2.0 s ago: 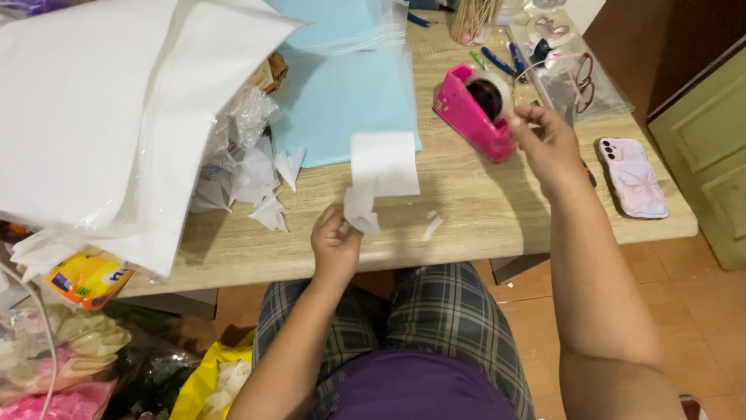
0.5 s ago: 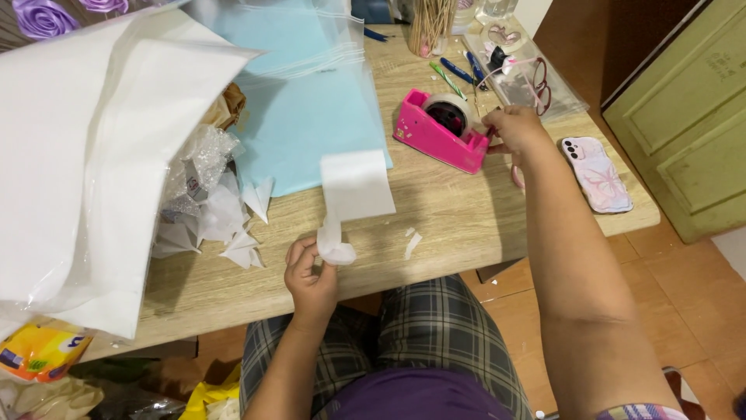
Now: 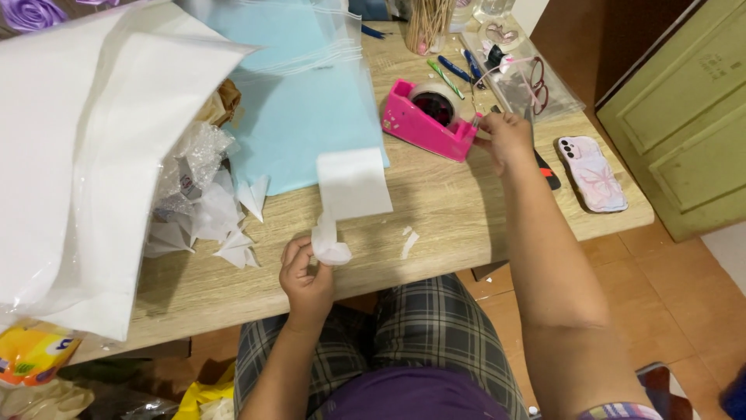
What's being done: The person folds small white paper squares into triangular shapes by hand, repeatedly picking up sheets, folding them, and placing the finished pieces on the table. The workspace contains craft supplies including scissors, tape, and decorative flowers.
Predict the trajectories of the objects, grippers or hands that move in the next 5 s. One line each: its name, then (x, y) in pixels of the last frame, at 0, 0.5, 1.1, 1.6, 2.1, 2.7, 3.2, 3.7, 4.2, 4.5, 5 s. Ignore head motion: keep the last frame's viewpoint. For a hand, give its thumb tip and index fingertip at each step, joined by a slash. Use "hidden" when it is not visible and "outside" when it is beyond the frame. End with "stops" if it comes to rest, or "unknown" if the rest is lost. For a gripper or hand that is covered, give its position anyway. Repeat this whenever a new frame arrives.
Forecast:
pink tape dispenser: (430, 119) (427, 123) (426, 123) (412, 126) stops
folded white paper piece: (330, 243) (327, 245) (327, 245) (319, 238) (337, 234) (354, 240) (340, 247) (352, 256) (362, 261) (353, 265) (371, 270)
left hand: (328, 245)/(331, 247) (326, 246)/(331, 250) (327, 247)/(331, 250) (324, 244)/(326, 245) (355, 253)/(349, 254) (369, 267)/(363, 263) (356, 263)/(350, 254) (368, 276)/(356, 254) (366, 271)/(354, 254) (373, 286)/(366, 260) (369, 287)/(358, 279)
right hand: (479, 119)/(484, 123) (488, 119)/(489, 121) (482, 120)/(483, 125) (481, 128)/(481, 132) (365, 272)/(363, 273) (369, 256)/(380, 257) (367, 274)/(364, 236) (368, 279)/(371, 268) (365, 276)/(365, 266) (365, 284)/(367, 281) (367, 289)/(372, 280)

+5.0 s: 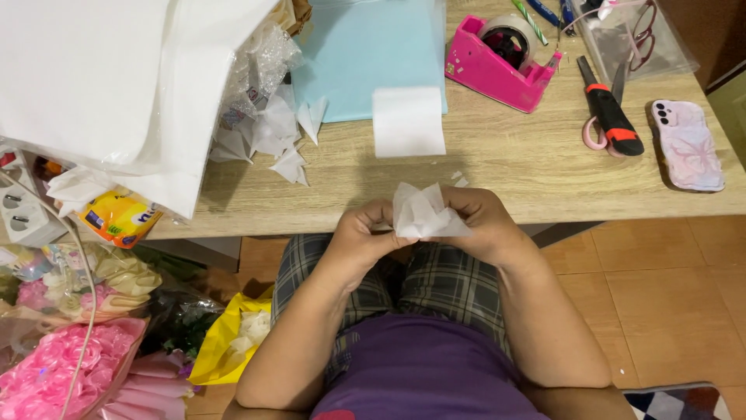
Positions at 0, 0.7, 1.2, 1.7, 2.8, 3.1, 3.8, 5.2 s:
folded white paper piece: (424, 215) (423, 201) (426, 220) (423, 213) (412, 198) (412, 199) (411, 203) (403, 227)
left hand: (419, 230)/(409, 221) (421, 226)/(411, 218) (421, 226)/(415, 230) (412, 220)/(404, 216) (413, 215)/(387, 182) (409, 211)/(402, 195) (408, 215)/(390, 177) (425, 227)/(426, 227)
right hand: (417, 233)/(423, 225) (421, 218)/(425, 213) (428, 222)/(425, 223) (423, 210)/(427, 197) (417, 209)/(423, 211) (425, 205)/(422, 203) (422, 215)/(422, 216) (429, 234)/(419, 209)

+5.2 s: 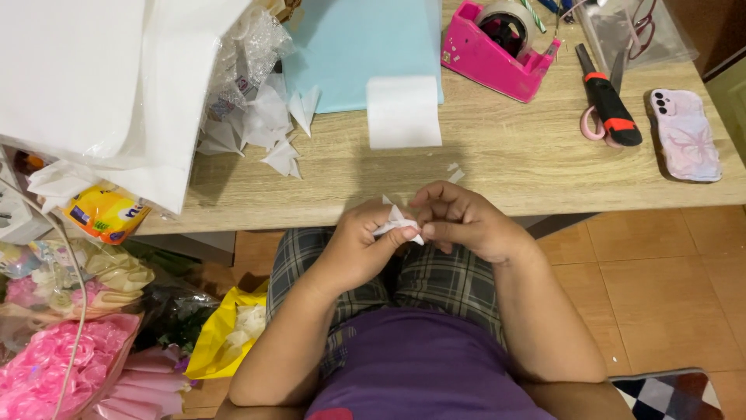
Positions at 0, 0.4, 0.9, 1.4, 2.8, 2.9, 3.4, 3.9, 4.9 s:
folded white paper piece: (397, 223) (389, 214) (385, 208) (368, 200) (393, 214) (394, 216) (385, 208) (399, 223) (420, 191)
left hand: (420, 223)/(421, 223) (407, 212)/(409, 220) (400, 198)/(400, 206) (384, 189)/(383, 189) (417, 208)/(418, 211) (417, 211)/(419, 212) (404, 202)/(401, 200) (400, 213)/(406, 217) (386, 206)/(388, 202)
right hand: (424, 230)/(414, 205) (401, 232)/(405, 221) (401, 224)/(406, 214) (399, 245)/(420, 197) (422, 212)/(428, 210) (419, 214)/(424, 210) (410, 212)/(416, 202) (412, 223)/(411, 215) (426, 207)/(425, 204)

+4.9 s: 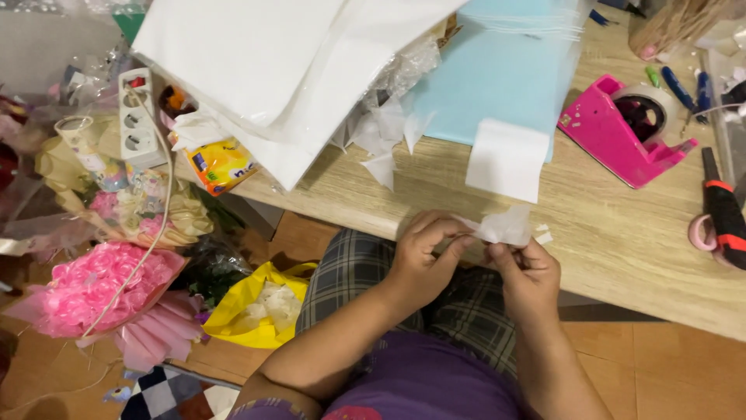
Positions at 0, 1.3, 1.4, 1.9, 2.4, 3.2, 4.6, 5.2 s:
folded white paper piece: (504, 228) hidden hidden (335, 151) (331, 155) (339, 153) (348, 161) (356, 154)
white paper square: (507, 161) (507, 161) (507, 161) (522, 169) (520, 173) (527, 181) (521, 191) (525, 190)
left hand: (473, 232)/(476, 228) (349, 175)/(319, 156) (350, 174)/(319, 155) (351, 173)/(320, 147) (332, 171)/(331, 178) (333, 174)/(332, 166) (336, 165)/(340, 158) (342, 163)/(350, 151)
right hand: (497, 245)/(497, 241) (493, 204)/(497, 194) (498, 202)/(497, 197) (520, 207)/(520, 204) (527, 211)/(532, 192) (555, 212)/(558, 186) (545, 222)/(536, 212) (543, 225)/(535, 214)

